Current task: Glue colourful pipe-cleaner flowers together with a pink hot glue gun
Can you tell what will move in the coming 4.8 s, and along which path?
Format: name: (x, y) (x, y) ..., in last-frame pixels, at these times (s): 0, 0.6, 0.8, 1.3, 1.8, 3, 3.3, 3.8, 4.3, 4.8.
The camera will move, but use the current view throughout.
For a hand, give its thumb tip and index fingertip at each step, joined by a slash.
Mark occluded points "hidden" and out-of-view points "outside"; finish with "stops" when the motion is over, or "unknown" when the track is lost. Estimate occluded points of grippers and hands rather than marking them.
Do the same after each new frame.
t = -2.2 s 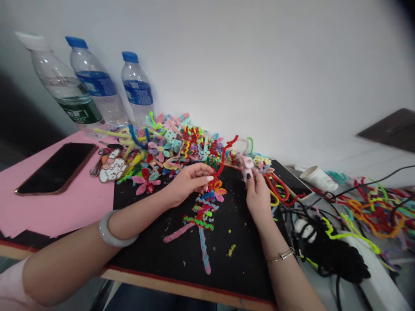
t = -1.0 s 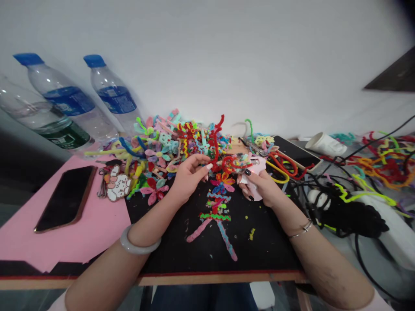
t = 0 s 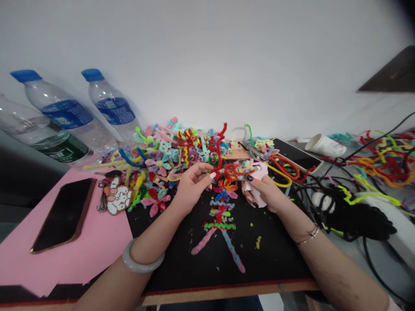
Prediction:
red pipe cleaner with coiled end: (219, 154) (218, 154) (218, 153) (214, 152) (208, 152) (204, 155) (205, 156) (210, 157) (216, 161) (217, 161)

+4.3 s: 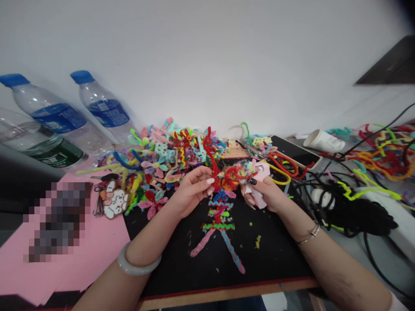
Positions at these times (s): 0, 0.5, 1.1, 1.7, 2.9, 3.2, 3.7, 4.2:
pink hot glue gun: (252, 173) (251, 173) (253, 174) (251, 174) (250, 175) (251, 176) (248, 181) (247, 185)
left hand: (213, 181)/(210, 175) (213, 181)/(211, 175) (212, 180)/(210, 174) (212, 180)/(209, 174) (211, 175)/(207, 169) (211, 174)/(206, 170) stops
right hand: (251, 181)/(245, 192) (250, 181)/(244, 193) (253, 183)/(246, 193) (250, 181)/(243, 192) (245, 183)/(243, 190) (243, 185)/(241, 190) (239, 190)/(243, 194) (237, 197)/(241, 195)

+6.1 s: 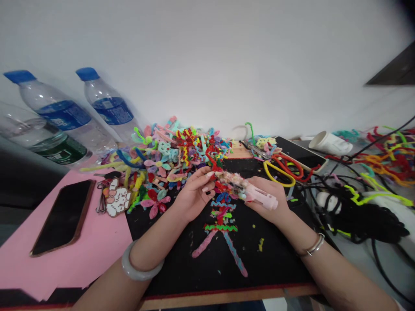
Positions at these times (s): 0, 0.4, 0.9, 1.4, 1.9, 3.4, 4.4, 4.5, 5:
pink hot glue gun: (249, 189) (253, 187) (254, 186) (266, 167) (242, 162) (240, 167) stops
red pipe cleaner with coiled end: (213, 164) (215, 165) (215, 165) (216, 165) (218, 165) (252, 188) (239, 194) stops
left hand: (213, 176)/(210, 170) (213, 175)/(211, 170) (214, 176)/(212, 169) (215, 178)/(212, 171) (220, 180)/(215, 176) (222, 182)/(219, 177) (219, 178)/(216, 175) (220, 178)/(216, 175) (219, 177)/(212, 174)
right hand: (242, 198)/(241, 189) (244, 193)/(245, 186) (244, 193)/(243, 186) (254, 175)/(253, 180) (248, 177)/(246, 163) (242, 187)/(238, 187) (237, 193)/(228, 189) (237, 193)/(226, 189) (241, 193)/(233, 186)

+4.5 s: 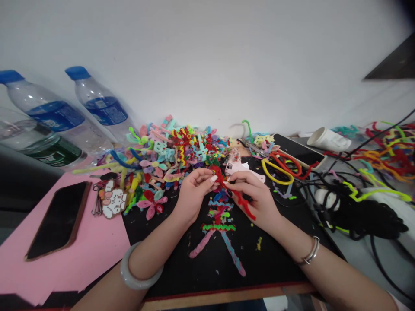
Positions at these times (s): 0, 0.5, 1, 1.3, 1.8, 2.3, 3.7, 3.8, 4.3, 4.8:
red pipe cleaner with coiled end: (235, 193) (238, 191) (234, 194) (234, 194) (238, 194) (240, 193) (241, 193) (241, 193) (243, 190) (247, 190)
left hand: (217, 177)/(213, 174) (216, 176)/(209, 173) (216, 177)/(210, 174) (217, 178)/(210, 177) (218, 179)/(211, 178) (219, 180)/(212, 179) (222, 181)/(217, 173) (222, 181)/(217, 173) (223, 182)/(219, 172) (226, 184)/(221, 172)
right hand: (234, 192)/(223, 188) (238, 192)/(230, 185) (233, 192)/(225, 192) (233, 193)/(225, 191) (231, 191)/(230, 193) (232, 190)/(230, 193) (235, 190)/(231, 191) (235, 189)/(231, 190) (237, 187)/(233, 189) (237, 185)/(237, 187)

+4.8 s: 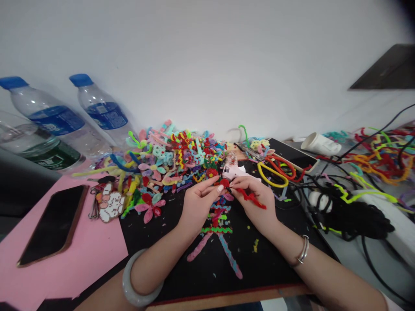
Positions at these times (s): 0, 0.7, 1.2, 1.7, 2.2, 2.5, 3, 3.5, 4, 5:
pink hot glue gun: (233, 168) (233, 168) (233, 168) (233, 168) (233, 168) (233, 168) (233, 168) (233, 168) (237, 166) (249, 173)
red pipe cleaner with coiled end: (243, 193) (245, 193) (250, 184) (243, 193) (243, 188) (243, 187) (241, 182) (231, 181) (217, 166) (206, 163)
left hand: (223, 187)/(218, 176) (225, 188)/(218, 175) (224, 188)/(218, 176) (224, 191)/(222, 181) (224, 191)/(222, 186) (225, 192)/(223, 186) (228, 197)/(227, 192) (226, 194)/(225, 190) (218, 184)/(215, 179) (208, 177)/(205, 171)
right hand: (234, 188)/(233, 190) (234, 188)/(235, 189) (239, 182)/(240, 182) (232, 191)/(233, 192) (234, 186)/(233, 186) (234, 187)/(233, 187) (234, 186)/(239, 195) (240, 179)/(241, 180) (245, 177)/(242, 163) (245, 180)/(240, 187)

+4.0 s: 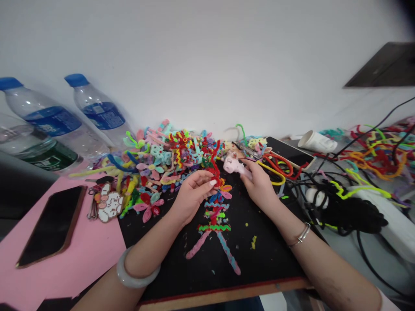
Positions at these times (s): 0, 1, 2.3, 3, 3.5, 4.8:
pink hot glue gun: (234, 164) (246, 171) (246, 171) (244, 173) (242, 175) (247, 174)
red pipe cleaner with coiled end: (215, 164) (203, 162) (204, 162) (200, 160) (195, 159) (206, 163)
left hand: (215, 183)/(212, 177) (206, 176)/(203, 170) (206, 177)/(203, 172) (204, 174)/(201, 169) (200, 172)/(196, 167) (208, 181)/(205, 174)
right hand: (243, 175)/(240, 161) (242, 177)/(237, 185) (241, 177)/(240, 190) (241, 179)/(240, 191) (238, 182)/(238, 191) (246, 181)/(237, 191)

